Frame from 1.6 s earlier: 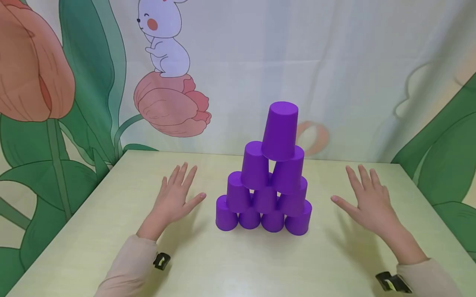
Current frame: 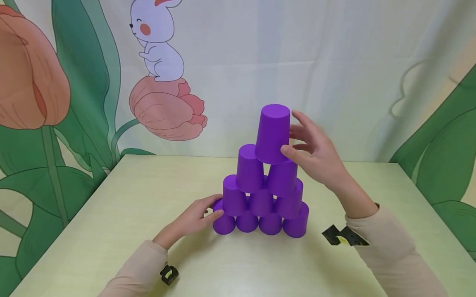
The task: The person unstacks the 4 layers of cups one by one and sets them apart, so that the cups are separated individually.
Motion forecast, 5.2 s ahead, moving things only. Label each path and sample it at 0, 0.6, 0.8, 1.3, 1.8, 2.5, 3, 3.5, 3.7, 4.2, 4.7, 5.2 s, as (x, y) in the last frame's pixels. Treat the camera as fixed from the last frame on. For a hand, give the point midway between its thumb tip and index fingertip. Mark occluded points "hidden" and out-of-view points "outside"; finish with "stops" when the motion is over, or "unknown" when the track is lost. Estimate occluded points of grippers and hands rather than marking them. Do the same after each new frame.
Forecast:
purple plastic cup: (273, 134) (276, 131) (290, 129) (338, 131) (359, 146) (356, 164) (351, 177) (344, 189) (343, 193) stops
right hand: (283, 130) (271, 138) (285, 136) (325, 138) (344, 147) (344, 161) (343, 172) (338, 184) (338, 188) (344, 179) (355, 169) (345, 167)

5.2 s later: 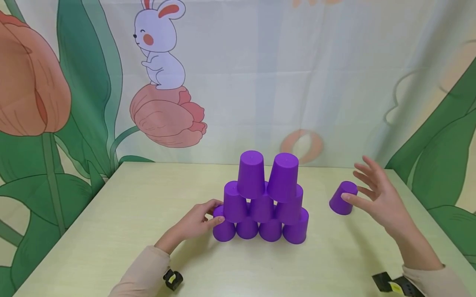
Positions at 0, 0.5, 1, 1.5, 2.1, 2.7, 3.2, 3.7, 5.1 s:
purple plastic cup: (283, 177) (283, 177) (283, 177) (283, 177) (304, 176) (342, 182) (370, 187) (388, 188) (370, 202)
right hand: (343, 172) (323, 173) (295, 167) (280, 170) (302, 169) (338, 176) (363, 180) (380, 179) (361, 193)

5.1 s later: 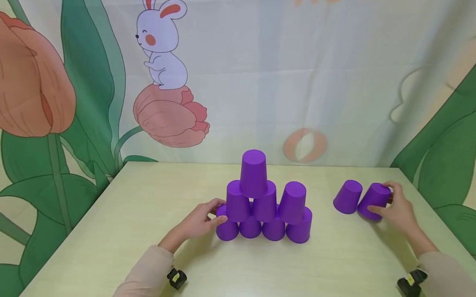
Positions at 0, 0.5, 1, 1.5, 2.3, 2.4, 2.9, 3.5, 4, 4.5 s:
purple plastic cup: (254, 173) (254, 173) (254, 173) (254, 173) (254, 173) (254, 173) (254, 173) (254, 173) (252, 173) (264, 175)
right hand: (366, 192) (369, 186) (371, 176) (354, 174) (319, 173) (315, 172) (292, 167) (262, 164) (252, 167) (265, 169)

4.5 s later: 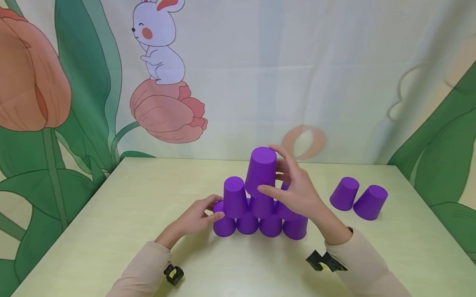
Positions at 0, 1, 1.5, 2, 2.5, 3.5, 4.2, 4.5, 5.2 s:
purple plastic cup: (261, 172) (303, 186) (324, 195) (341, 203) (358, 210) (390, 209) (402, 208) (399, 212) (399, 214)
right hand: (262, 166) (303, 179) (323, 187) (338, 193) (352, 199) (382, 198) (396, 197) (393, 200) (399, 196)

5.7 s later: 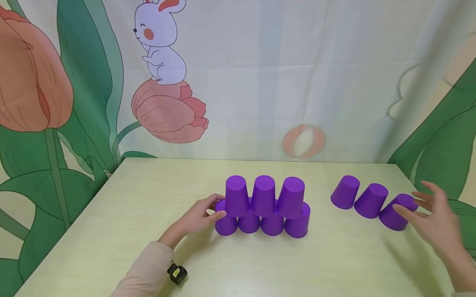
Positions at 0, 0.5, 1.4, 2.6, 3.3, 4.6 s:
purple plastic cup: (290, 198) (290, 198) (290, 198) (290, 198) (294, 199) (344, 200)
right hand: (395, 188) (379, 184) (338, 186) (291, 185) (289, 185) (338, 185)

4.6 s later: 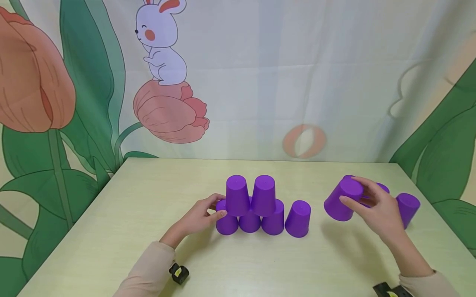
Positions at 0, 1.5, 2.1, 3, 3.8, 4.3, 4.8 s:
purple plastic cup: (344, 200) (355, 207) stops
right hand: (338, 184) (347, 193) (356, 191) (335, 193) (305, 193) (289, 190) (273, 183)

